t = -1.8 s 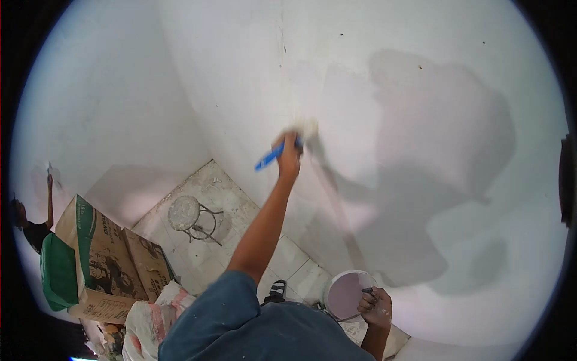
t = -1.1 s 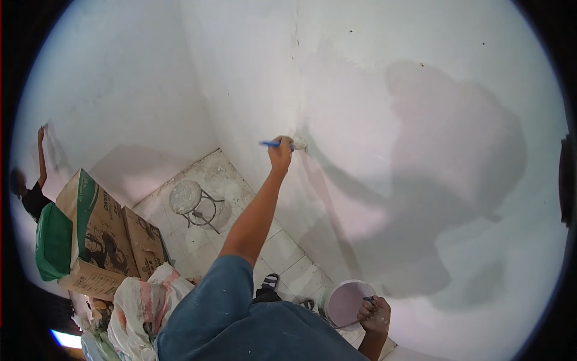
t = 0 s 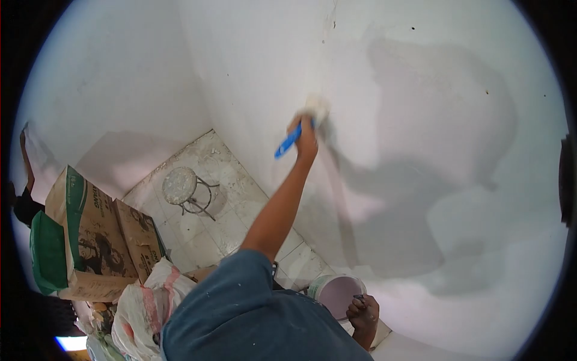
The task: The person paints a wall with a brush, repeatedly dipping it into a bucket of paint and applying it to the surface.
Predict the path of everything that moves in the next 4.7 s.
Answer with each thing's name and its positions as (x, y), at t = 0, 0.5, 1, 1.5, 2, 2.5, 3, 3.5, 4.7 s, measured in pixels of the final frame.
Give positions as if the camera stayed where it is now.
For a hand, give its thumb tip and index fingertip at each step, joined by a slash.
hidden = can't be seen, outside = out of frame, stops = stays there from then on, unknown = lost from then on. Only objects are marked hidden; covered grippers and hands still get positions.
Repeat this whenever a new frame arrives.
blue-handled paintbrush: (301, 128) (295, 35) outside (303, 79) (291, 145) (299, 118) (305, 136) (301, 168) (253, 289)
white and green paint bucket: (338, 298) (329, 293) (313, 274) (306, 268) (308, 272) (301, 278) (300, 280) (300, 282) (289, 314)
left hand: (307, 116)/(313, 120) (304, 31)/(312, 38) (325, 2)/(320, 7) (316, 79)/(317, 88) (298, 137)/(303, 138) (302, 110)/(306, 109) (308, 129)/(309, 127) (304, 155)/(308, 158) (260, 298)/(258, 291)
right hand: (366, 294)/(367, 305) (357, 292)/(359, 304) (336, 276)/(337, 287) (327, 277)/(327, 286) (327, 284)/(326, 293) (324, 292)/(325, 300) (325, 293)/(323, 299) (320, 300)/(321, 306) (275, 309)/(286, 297)

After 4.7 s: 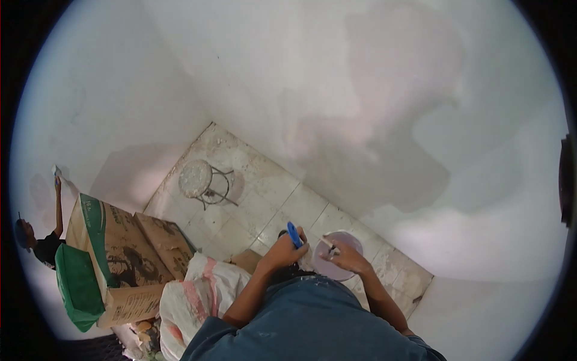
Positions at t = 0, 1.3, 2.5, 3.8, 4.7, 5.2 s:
blue-handled paintbrush: (296, 237) (223, 100) (309, 61) (319, 97) (346, 40) outside
white and green paint bucket: (338, 255) (208, 136) (218, 127) (225, 128) (235, 124) (242, 115)
left hand: (306, 244)/(301, 239) (211, 124)/(211, 134) (216, 115)/(209, 119) (218, 114)/(214, 118) (231, 110)/(226, 115) (240, 104)/(235, 108)
right hand: (323, 252)/(330, 239) (213, 115)/(220, 112) (322, 45)/(317, 52) (323, 88)/(319, 92) (346, 33)/(342, 39) outside

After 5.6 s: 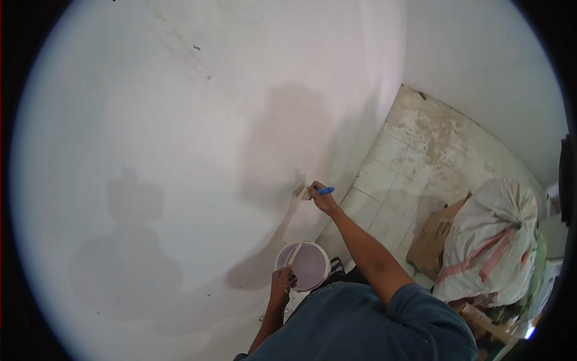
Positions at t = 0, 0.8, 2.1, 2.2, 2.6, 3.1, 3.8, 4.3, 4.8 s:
blue-handled paintbrush: (315, 191) (312, 126) (328, 139) (330, 170) (254, 44) (358, 214) (412, 246) (359, 274) (345, 228)
white and green paint bucket: (303, 266) (289, 290) (309, 254) (310, 258) (305, 271) (295, 274) (300, 243) (320, 262) (324, 272)
left hand: (289, 266)/(291, 276) (276, 287)/(276, 295) (295, 256)/(295, 265) (296, 256)/(297, 266) (290, 266)/(295, 274) (283, 268)/(289, 276) (285, 233)/(285, 249) (310, 232)/(300, 248) (326, 234)/(313, 256)
right hand: (305, 179)/(307, 186) (301, 119)/(299, 129) (319, 128)/(316, 139) (320, 155)/(319, 164) (247, 27)/(246, 50) (352, 204)/(349, 212) (404, 249)/(406, 242) (356, 285)/(352, 277) (339, 241)/(335, 233)

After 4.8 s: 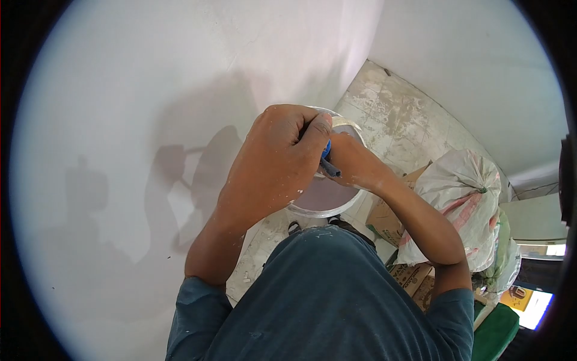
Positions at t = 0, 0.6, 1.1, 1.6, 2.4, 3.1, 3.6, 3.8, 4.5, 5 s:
blue-handled paintbrush: (326, 150) hidden hidden (318, 162) (355, 158) outside outside (270, 50) (285, 103) outside
white and green paint bucket: (323, 170) (318, 162) (321, 160) (321, 158) (280, 143) (247, 220) (230, 240) (228, 243) (211, 250) (209, 247)
left hand: (326, 120)/(309, 152) (326, 112)/(314, 143) (328, 111)/(316, 143) (322, 111)/(309, 141) (260, 114)/(256, 144) (219, 210)/(228, 230) (199, 239)/(210, 254) (198, 241)/(208, 256) (193, 248)/(199, 261) (191, 244)/(194, 257)
right hand: (320, 165)/(315, 157) (301, 153)/(297, 148) (300, 153)/(295, 149) (303, 158)/(300, 156) (358, 165)/(360, 160) outside outside (267, 37)/(253, 51) (287, 83)/(276, 94) outside

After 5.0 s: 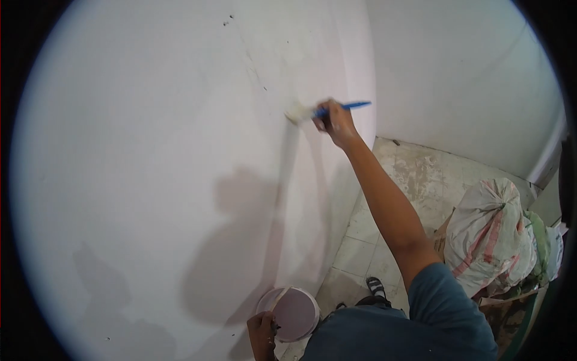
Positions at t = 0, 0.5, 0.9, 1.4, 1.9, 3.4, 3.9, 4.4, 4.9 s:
blue-handled paintbrush: (325, 111) (323, 117) outside (286, 42) (327, 220) (321, 159) (319, 196) (318, 218) (320, 218)
white and green paint bucket: (288, 314) (297, 304) (300, 308) (298, 323) (304, 315) (313, 307) (309, 307) (315, 298) (331, 299)
left hand: (270, 313)/(274, 324) (281, 305)/(285, 314) (285, 306)/(289, 315) (285, 320)/(289, 329) (292, 315)/(293, 323) (298, 311)/(301, 319) (296, 310)/(299, 318) (300, 304)/(306, 311) (314, 308)/(317, 316)
right hand: (325, 93)/(315, 102) (318, 97)/(309, 112) outside/(256, 5) (275, 39)/(269, 53) (327, 209)/(319, 216) (320, 161)/(309, 170) (314, 191)/(307, 202) (317, 216)/(312, 222) (318, 215)/(313, 221)

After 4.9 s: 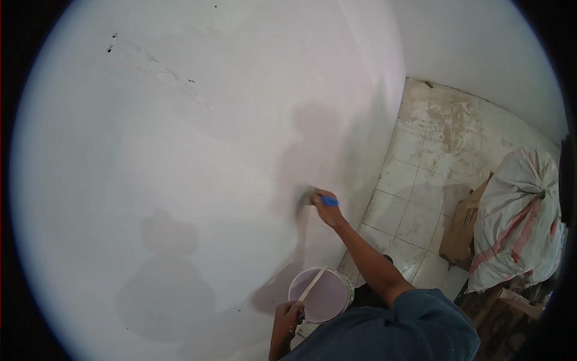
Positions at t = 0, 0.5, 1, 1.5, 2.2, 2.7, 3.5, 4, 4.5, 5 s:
blue-handled paintbrush: (320, 199) (336, 207) (322, 195) (185, 84) (208, 56) (245, 23) (333, 178) (348, 223) (339, 198) (311, 196)
white and green paint bucket: (321, 295) (322, 304) (317, 304) (298, 298) (296, 305) (293, 300) (329, 292) (334, 293) (322, 291) (313, 284)
left hand: (301, 304)/(304, 312) (301, 310)/(304, 319) (300, 310)/(303, 318) (290, 299)/(294, 308) (287, 302)/(289, 309) (283, 301)/(285, 309) (305, 302)/(302, 308) (310, 307)/(307, 313) (300, 303)/(297, 309) (297, 297)/(294, 304)
right hand: (317, 195)/(314, 201) (331, 203)/(328, 207) (317, 191)/(316, 202) (180, 74)/(178, 103) (205, 48)/(202, 60) (245, 28)/(233, 44) (326, 177)/(324, 181) (342, 215)/(338, 220) (336, 191)/(329, 197) (306, 200)/(299, 204)

